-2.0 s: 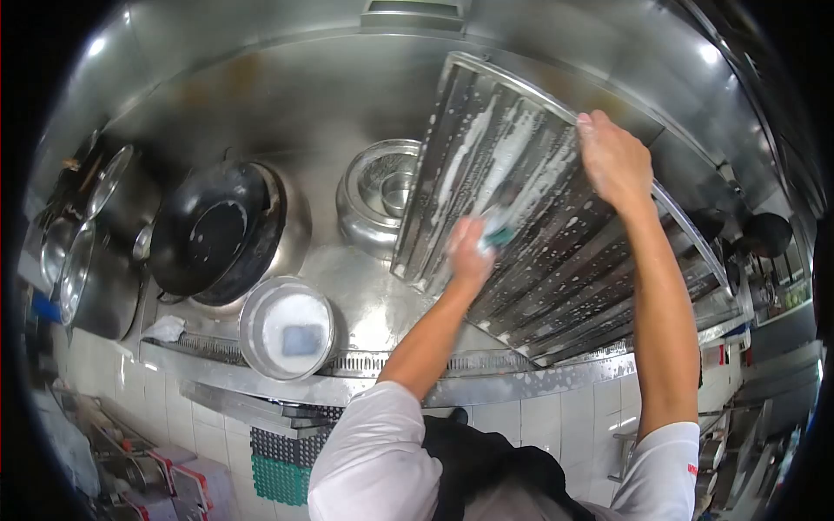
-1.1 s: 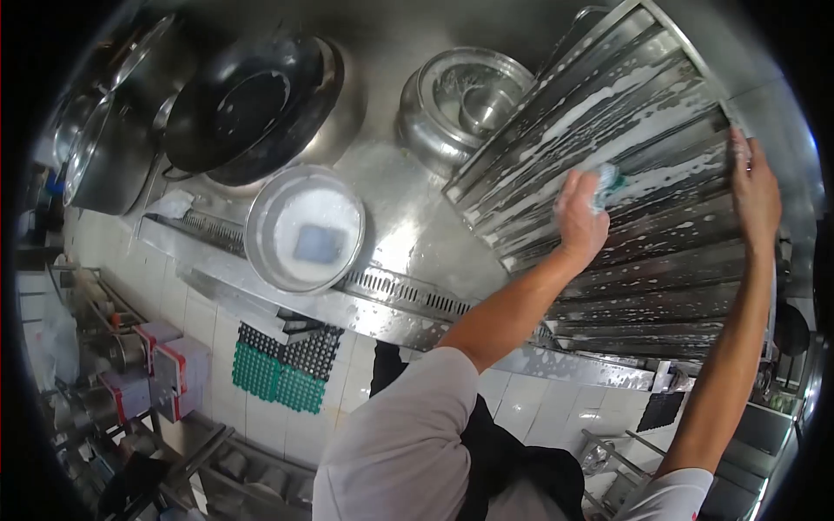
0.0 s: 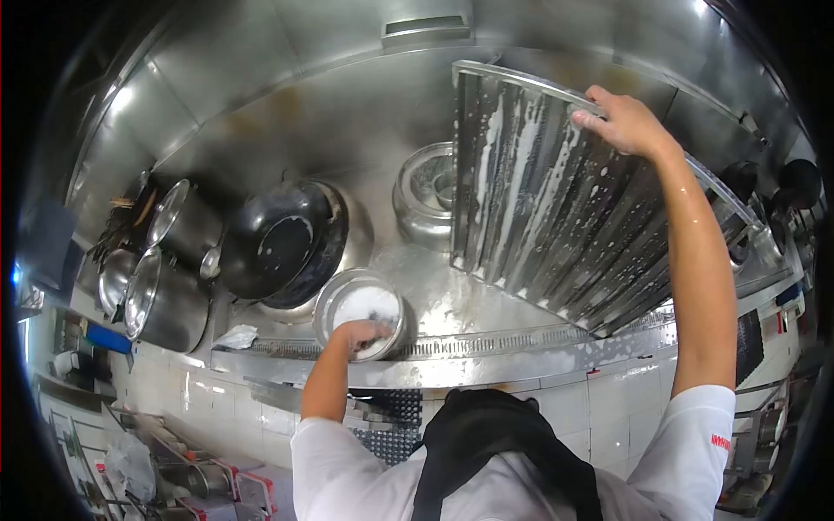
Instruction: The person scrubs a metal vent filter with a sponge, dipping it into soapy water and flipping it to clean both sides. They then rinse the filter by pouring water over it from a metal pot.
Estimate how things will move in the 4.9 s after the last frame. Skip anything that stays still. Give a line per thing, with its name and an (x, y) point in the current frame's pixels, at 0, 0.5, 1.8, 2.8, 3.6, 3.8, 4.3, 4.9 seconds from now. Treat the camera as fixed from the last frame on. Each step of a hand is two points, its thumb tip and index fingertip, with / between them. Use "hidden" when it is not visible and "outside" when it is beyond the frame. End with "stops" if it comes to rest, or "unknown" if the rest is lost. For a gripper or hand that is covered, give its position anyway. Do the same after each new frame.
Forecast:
metal vent filter: (589, 215) (556, 221) (560, 218) (595, 221) (617, 227) (612, 227) (602, 211) (557, 199)
green scouring sponge: (366, 343) (362, 308) (376, 338) (585, 148) (594, 146) (582, 135) (574, 171) (540, 224)
left hand: (391, 333)/(387, 332) (352, 297)/(355, 291) (387, 329)/(388, 336) (575, 164)/(573, 133) (595, 153)/(597, 128) (584, 155)/(594, 134) (571, 180)/(577, 158) (532, 234)/(536, 218)
right hand: (580, 115)/(595, 101) (581, 117)/(596, 96) (574, 121)/(599, 114) (621, 108)/(629, 123) (612, 131)/(634, 120) (604, 124)/(629, 123) (613, 105)/(628, 121) (592, 100)/(609, 112)

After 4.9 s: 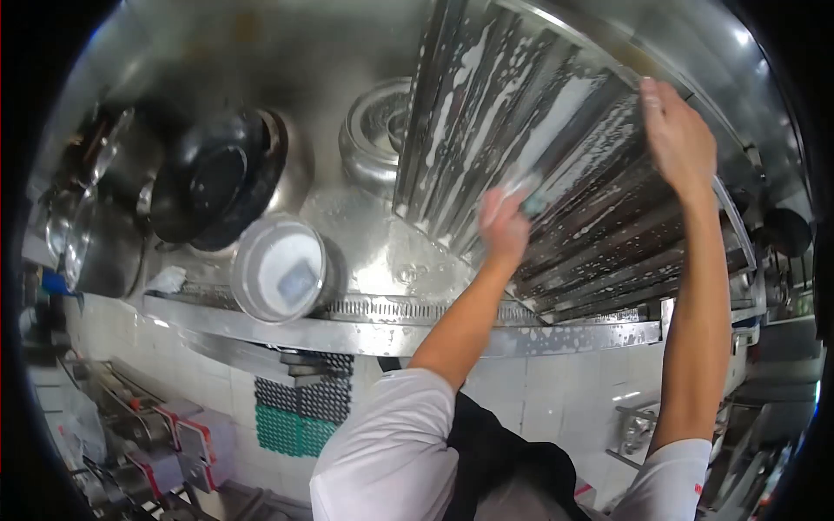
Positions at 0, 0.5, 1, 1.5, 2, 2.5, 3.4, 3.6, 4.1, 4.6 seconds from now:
metal vent filter: (563, 176) (510, 167) (517, 161) (514, 154) (502, 161) (506, 151) (586, 205) (601, 211) (595, 217) (584, 206)
green scouring sponge: (525, 194) (567, 82) (505, 191) (564, 75) (453, 249) (315, 220) (549, 142) (610, 123) (613, 103) (607, 113)
left hand: (512, 204)/(522, 187) (551, 109)/(555, 84) (493, 200)/(494, 183) (555, 88)/(562, 73) (457, 251)/(452, 237) (303, 232)/(298, 217) (542, 160)/(543, 111) (614, 140)/(624, 111) (626, 110)/(612, 71) (596, 143)/(607, 116)
right hand: (648, 76)/(655, 98) (611, 61)/(622, 65) (607, 55)/(624, 72) (609, 51)/(619, 69) (592, 61)/(620, 66) (592, 111)/(624, 80) (656, 96)/(656, 112) (655, 107)/(662, 112) (641, 121)/(667, 123) (656, 107)/(654, 127)

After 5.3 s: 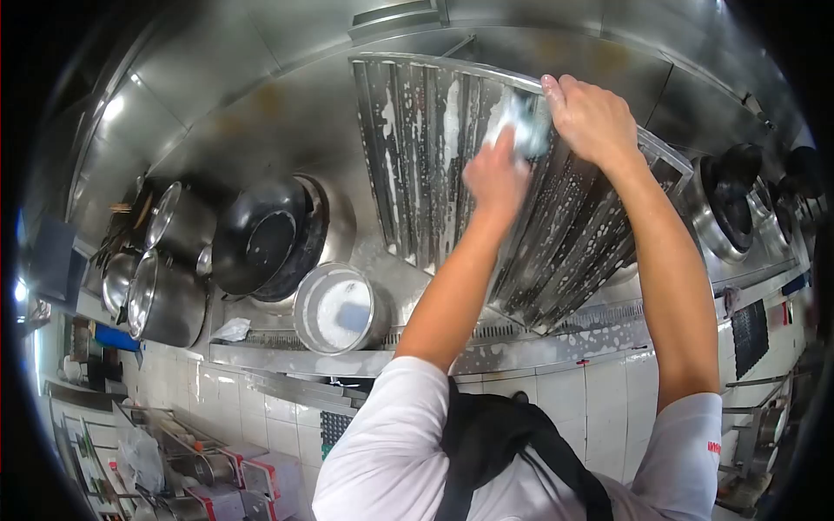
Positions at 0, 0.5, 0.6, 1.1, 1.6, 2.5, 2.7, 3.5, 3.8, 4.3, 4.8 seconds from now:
metal vent filter: (511, 191) (489, 185) (490, 182) (477, 183) (476, 183) (431, 193) (441, 196) (463, 201) (464, 196) (452, 183) (434, 188)
green scouring sponge: (520, 129) (481, 292) (488, 241) (484, 271) (495, 233) (355, 313) (368, 266) (508, 127) (506, 172) (508, 121) (472, 294)
left hand: (513, 155)/(508, 123) (473, 298)/(477, 284) (484, 249)/(480, 227) (483, 286)/(476, 269) (488, 250)/(484, 236) (348, 333)/(353, 308) (364, 266)/(349, 235) (501, 162)/(489, 132) (499, 193)/(494, 172) (501, 141)/(498, 116) (466, 298)/(465, 292)
right hand: (548, 77)/(570, 95) (531, 93)/(573, 95) (531, 92)/(574, 96) (535, 93)/(570, 84) (536, 105)/(565, 85) (483, 105)/(517, 92) (504, 88)/(532, 89) (520, 116)/(549, 95) (526, 102)/(554, 99) (522, 101)/(551, 99) (500, 99)/(547, 93)

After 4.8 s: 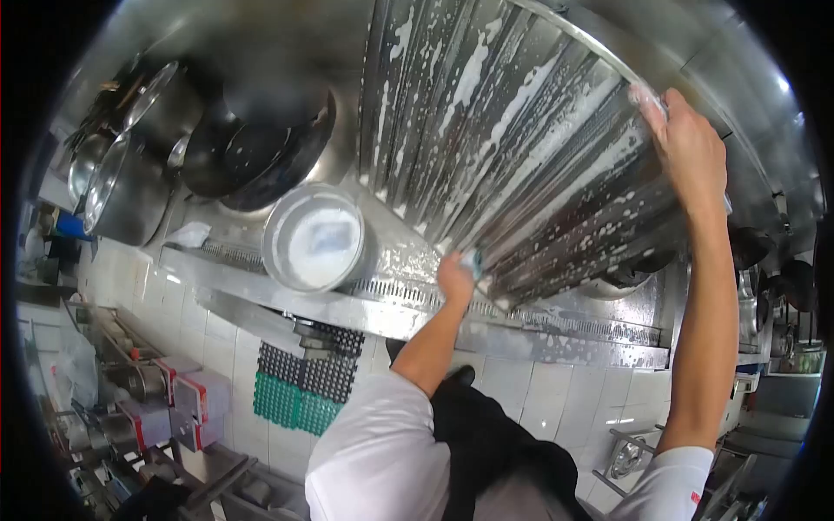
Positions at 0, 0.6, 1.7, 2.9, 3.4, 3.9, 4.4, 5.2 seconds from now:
metal vent filter: (508, 143) (484, 137) (512, 164) (531, 183) (528, 170) (507, 160) (507, 145) (492, 157)
green scouring sponge: (470, 263) (476, 253) (390, 205) (659, 166) (625, 194) (629, 190) (514, 264) (496, 277)
left hand: (463, 266)/(464, 259) (474, 262)/(470, 245) (400, 211)/(392, 175) (652, 180)/(661, 136) (601, 198)/(617, 173) (605, 202)/(610, 174) (508, 269)/(509, 253) (490, 281)/(488, 268)
right hand: (636, 94)/(672, 115) (615, 98)/(658, 101) (691, 137)/(687, 136) (679, 164)/(696, 140) (695, 153)/(698, 144) (702, 143)/(696, 145) (683, 121)/(691, 125) (663, 121)/(685, 117)

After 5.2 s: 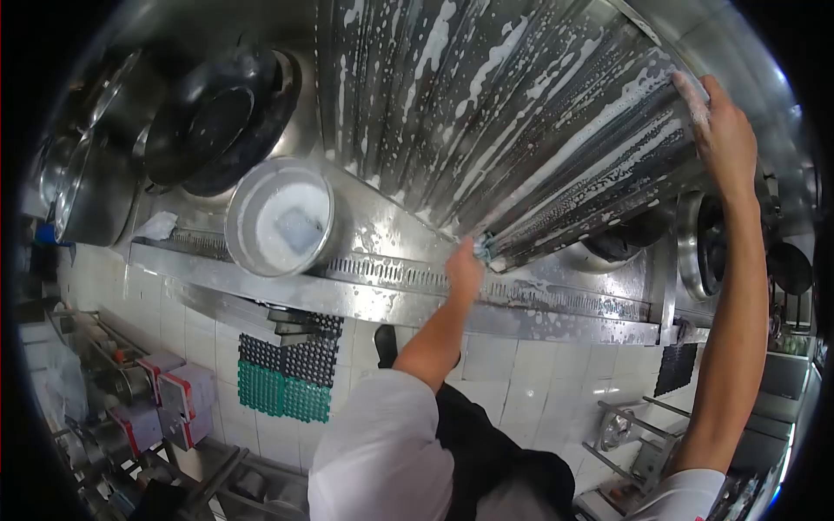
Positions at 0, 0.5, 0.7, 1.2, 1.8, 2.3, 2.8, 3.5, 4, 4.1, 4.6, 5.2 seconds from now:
metal vent filter: (482, 111) (488, 104) (466, 99) (461, 98) (482, 100) (500, 104) (528, 146) (602, 168) (541, 132) (520, 118) (512, 103) (514, 99)
green scouring sponge: (483, 247) (307, 183) (302, 221) (299, 235) (304, 231) (297, 208) (580, 153) (637, 166) (655, 160) (655, 165) (498, 266) (562, 227)
left hand: (477, 252)/(475, 238) (281, 201)/(277, 179) (281, 220)/(282, 203) (290, 245)/(291, 226) (309, 245)/(308, 237) (283, 221)/(283, 198) (644, 207)/(651, 153) (697, 213)/(714, 185) (685, 189)/(704, 175) (671, 190)/(695, 177) (491, 276)/(493, 269) (545, 251)/(557, 246)
right hand: (679, 79)/(698, 80) (679, 81)/(709, 92) (683, 78)/(714, 95) (686, 79)/(713, 91) (703, 80)/(710, 105) (714, 87)/(706, 103) (722, 93)/(696, 106) (741, 113)/(713, 121) (718, 97)/(703, 109) (697, 87)/(701, 103) (653, 75)/(681, 80) (679, 52)/(687, 86)

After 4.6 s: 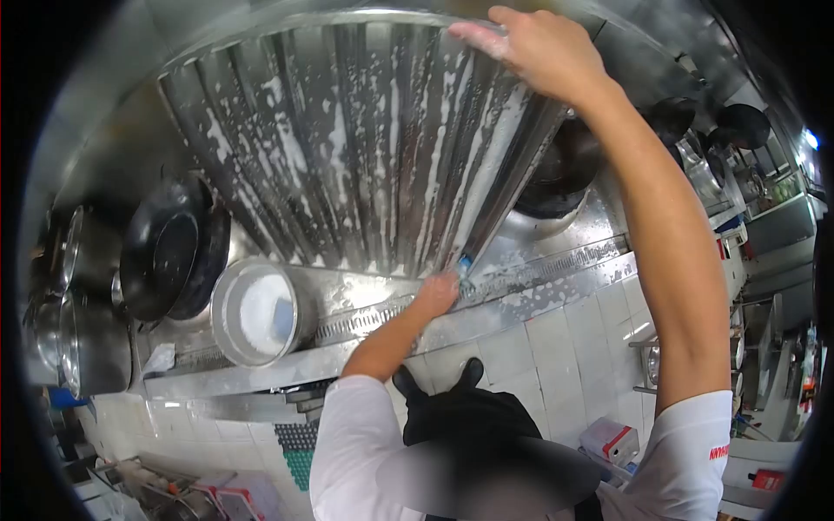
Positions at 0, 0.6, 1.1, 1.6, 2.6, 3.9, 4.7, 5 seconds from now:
metal vent filter: (365, 150) (358, 150) (329, 157) (325, 163) (275, 214) (600, 136) (518, 138) (491, 133)
green scouring sponge: (463, 274) (493, 214) (544, 134) (474, 265) (253, 316) (253, 316) (253, 316) (258, 306)
left hand: (455, 287)/(454, 279) (480, 245)/(487, 235) (529, 163)/(537, 152) (459, 282)/(465, 273) (338, 290)/(352, 286) outside (463, 192)/(466, 167) (272, 300)/(253, 303)
right hand: (463, 52)/(501, 34) (462, 19)/(503, 36) (457, 23)/(500, 30) (445, 23)/(482, 21) (201, 115)/(279, 44) (592, 248)/(570, 243) (695, 142)/(700, 130) (670, 89)/(679, 97)

